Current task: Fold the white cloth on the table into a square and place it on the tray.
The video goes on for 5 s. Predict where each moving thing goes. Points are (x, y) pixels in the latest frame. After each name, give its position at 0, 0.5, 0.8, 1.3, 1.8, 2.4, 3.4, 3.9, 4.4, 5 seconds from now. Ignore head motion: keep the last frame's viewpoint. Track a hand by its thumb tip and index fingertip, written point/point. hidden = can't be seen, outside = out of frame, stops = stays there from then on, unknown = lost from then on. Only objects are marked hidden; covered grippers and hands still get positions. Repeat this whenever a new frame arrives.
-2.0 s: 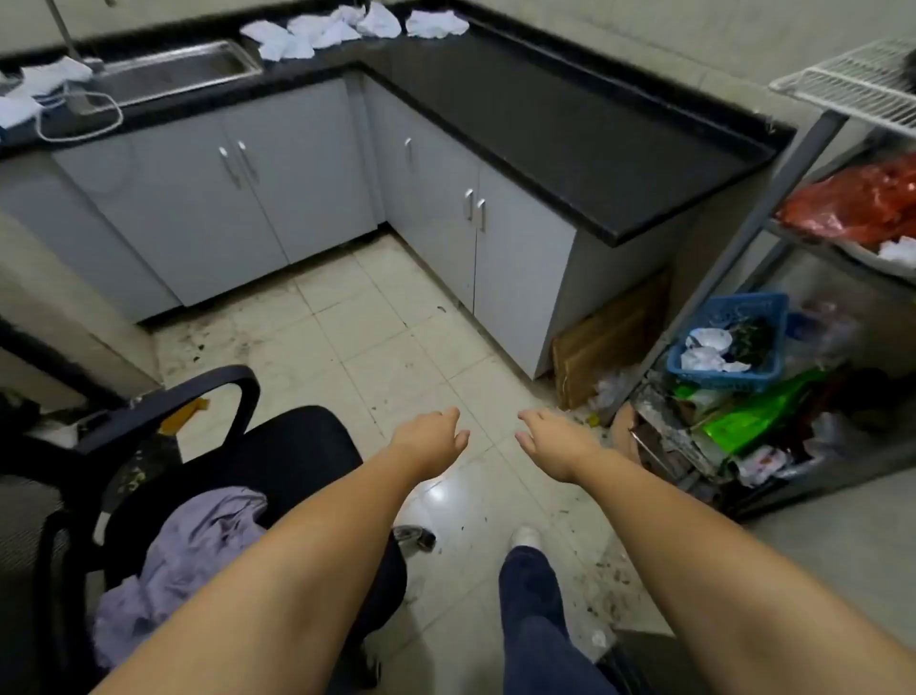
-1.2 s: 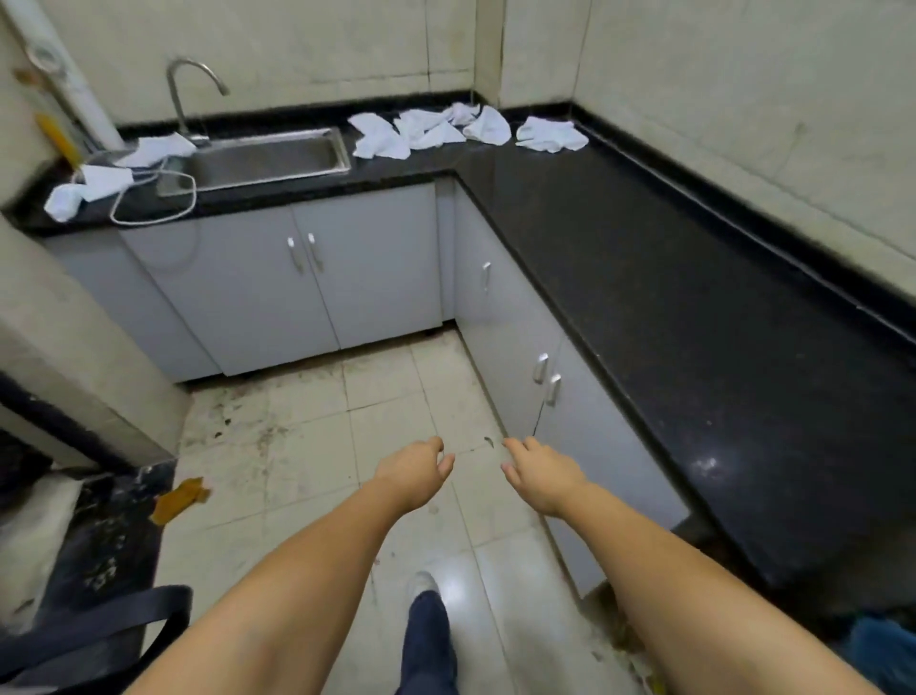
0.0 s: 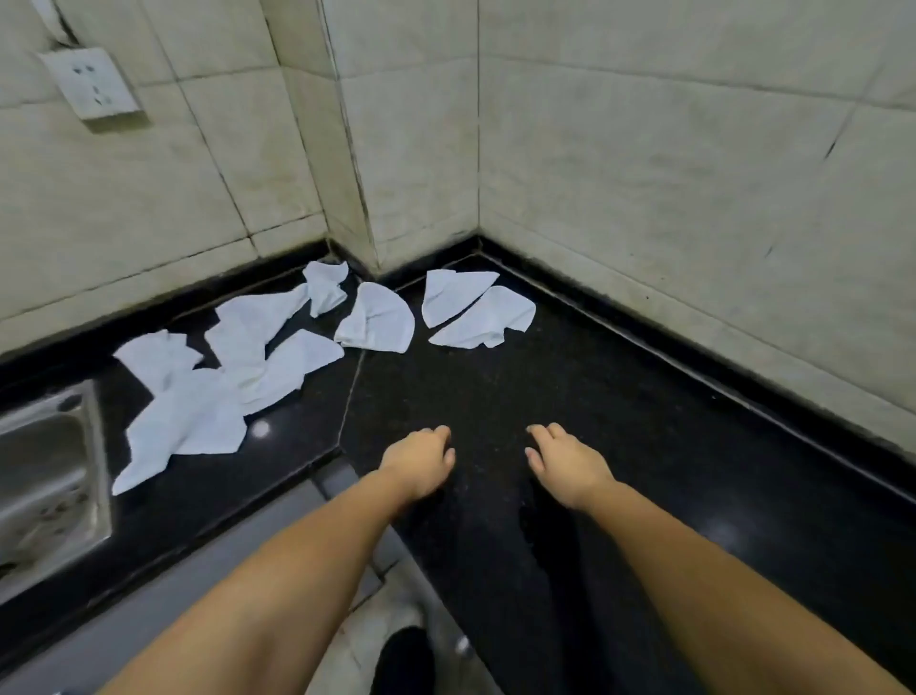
white cloth: (490, 318) (490, 318) (487, 317) (508, 297) (513, 280) (464, 452) (470, 440) (461, 438) (454, 301) (438, 429)
left hand: (451, 444)/(445, 438) (436, 343)/(447, 330) (442, 341)/(443, 342) (469, 258)/(468, 261) (443, 226)/(451, 228) (391, 444)/(398, 448) (422, 417)/(413, 409) (411, 425)/(410, 422) (420, 294)/(426, 281) (410, 427)/(417, 426)
right hand: (527, 443)/(528, 423) (485, 332)/(489, 315) (493, 339)/(497, 338) (557, 287)/(553, 291) (597, 240)/(591, 246) (529, 494)/(524, 504) (493, 397)/(495, 389) (436, 395)/(438, 394) (477, 299)/(470, 290) (453, 442)/(457, 443)

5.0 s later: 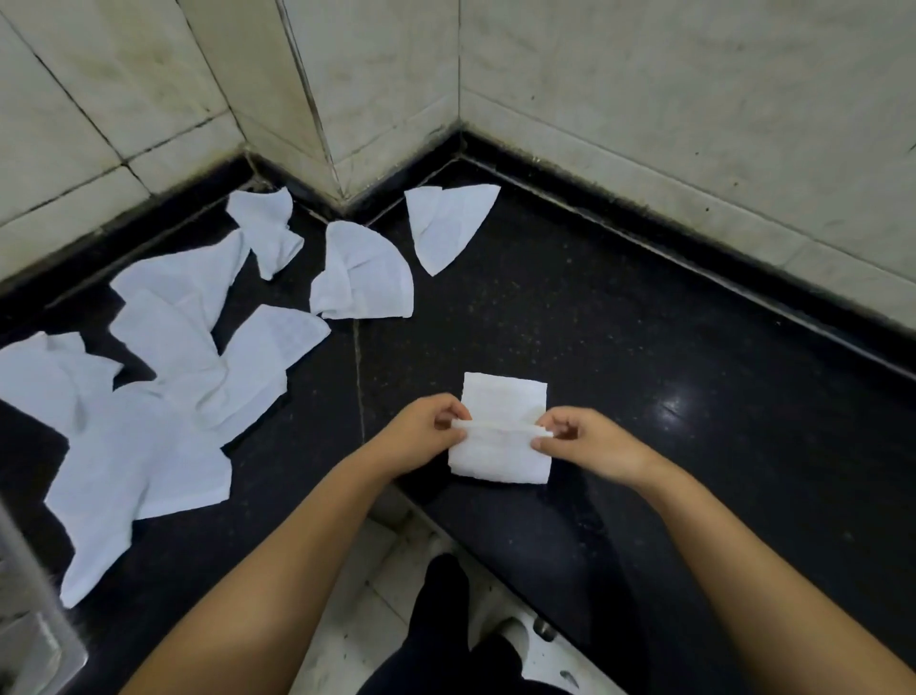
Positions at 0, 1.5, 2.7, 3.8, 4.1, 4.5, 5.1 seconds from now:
white cloth: (502, 428) (506, 393) outside hidden hidden hidden hidden
left hand: (465, 430)/(470, 425) (472, 383)/(469, 386) (653, 598)/(681, 598) unknown
right hand: (529, 444)/(534, 444) (537, 391)/(543, 391) outside/(769, 692) unknown

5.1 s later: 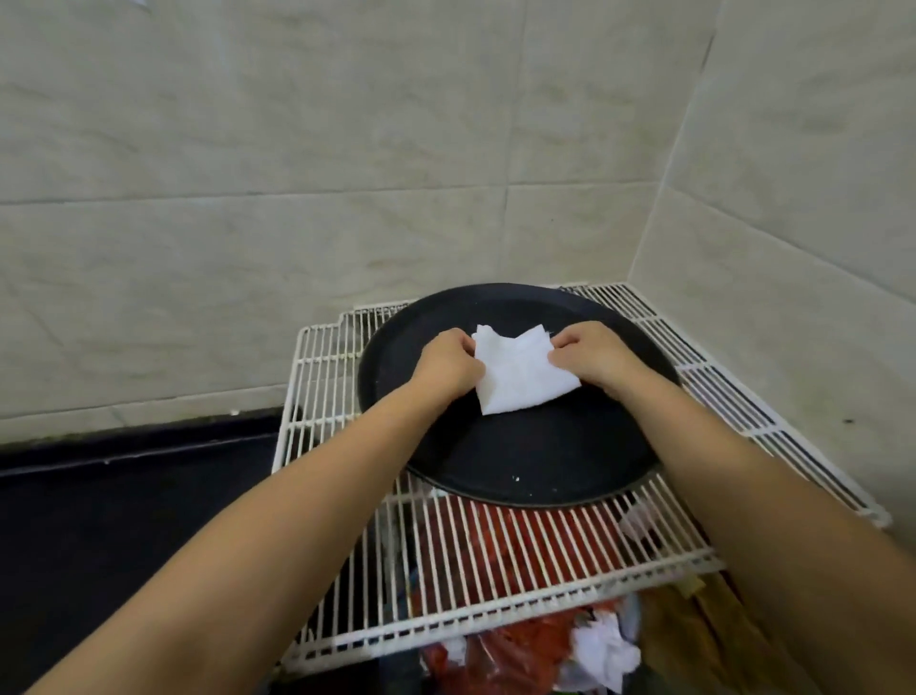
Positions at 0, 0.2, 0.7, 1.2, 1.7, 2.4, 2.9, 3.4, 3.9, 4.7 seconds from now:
left hand: (470, 367)/(476, 358) (471, 371)/(466, 348) (257, 397)/(258, 361) outside unknown
right hand: (560, 358)/(559, 362) (560, 360)/(560, 363) (385, 338)/(387, 336) outside unknown

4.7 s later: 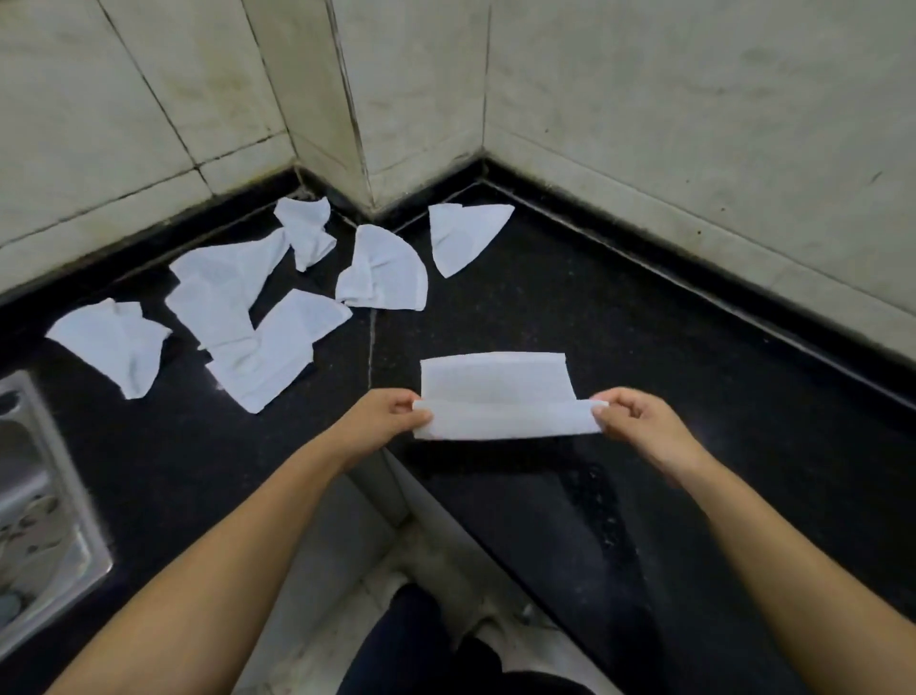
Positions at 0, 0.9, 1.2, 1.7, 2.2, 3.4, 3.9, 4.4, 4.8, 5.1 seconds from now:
white cloth: (501, 397) (494, 397) (485, 398) (486, 390) (504, 262) (481, 376) (482, 370) (522, 413) (644, 666) outside
left hand: (430, 415)/(433, 421) (429, 362)/(425, 362) (430, 388)/(410, 380) (431, 391)/(430, 391) (477, 255)/(476, 259) (454, 345)/(441, 344) (459, 364)/(452, 366) (486, 391)/(483, 360) (608, 571)/(622, 572) outside
right hand: (594, 412)/(584, 413) (568, 374)/(569, 373) (477, 349)/(474, 340) (444, 346)/(446, 342) (548, 248)/(546, 239) (518, 352)/(533, 357) (510, 371)/(517, 374) (558, 418)/(564, 415) (695, 669)/(699, 640) outside

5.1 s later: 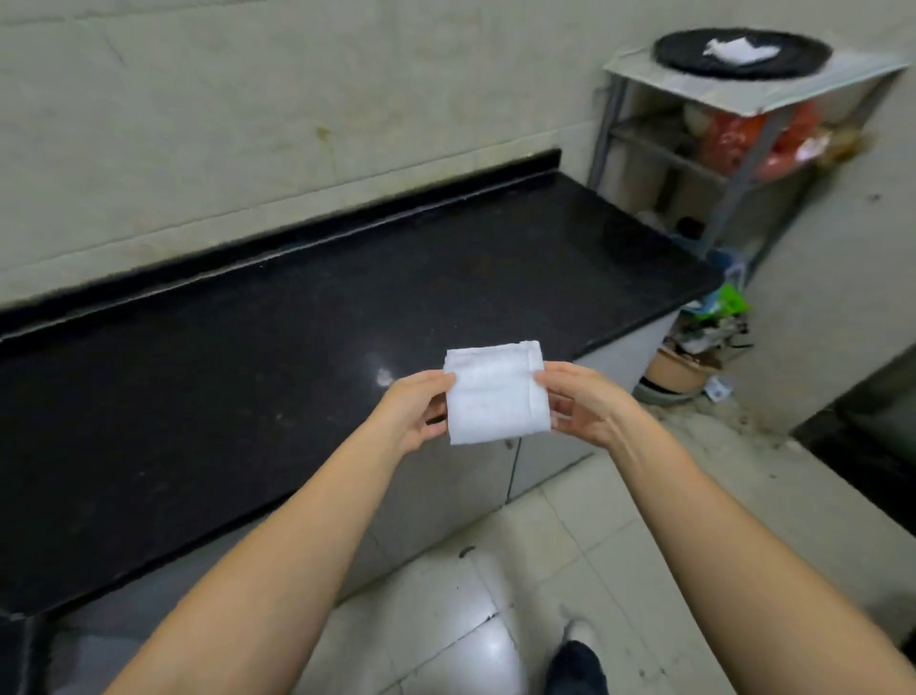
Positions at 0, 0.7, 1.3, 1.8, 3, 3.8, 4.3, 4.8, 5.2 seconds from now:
white cloth: (497, 393) (865, 264) (822, 49) (769, 9) (799, 14) hidden hidden hidden hidden
left hand: (456, 382)/(460, 377) (829, 247)/(831, 241) (794, 33)/(798, 41) (721, 25)/(727, 20) (656, 66)/(643, 71) (512, 450)/(486, 461) (276, 514)/(247, 520) outside outside
right hand: (534, 379)/(528, 370) (915, 260)/outside (847, 35)/(838, 39) (760, 15)/(765, 14) (676, 43)/(658, 36) (509, 380)/(474, 373) (296, 443)/(263, 440) (75, 481)/(60, 470) outside

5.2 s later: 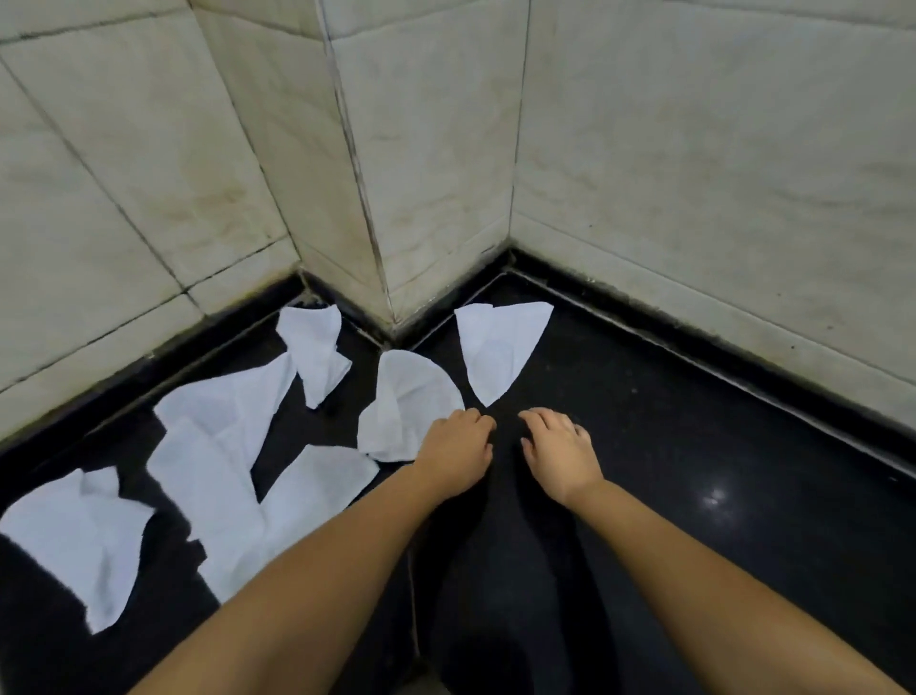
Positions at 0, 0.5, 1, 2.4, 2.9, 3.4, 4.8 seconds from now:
white cloth: (499, 344) (498, 337) (558, 412) (587, 582) (586, 565) (575, 567) (574, 568)
left hand: (489, 435)/(490, 421) (479, 386)/(479, 384) (514, 445)/(502, 446) (510, 519)/(506, 525) (509, 485)/(501, 482) (490, 547)/(473, 521) (536, 533)/(528, 546)
right hand: (522, 434)/(519, 407) (492, 400)/(492, 396) (620, 370)/(610, 380) (705, 612)/(693, 610) (692, 559)/(688, 538) (516, 502)/(517, 488) (608, 543)/(611, 553)

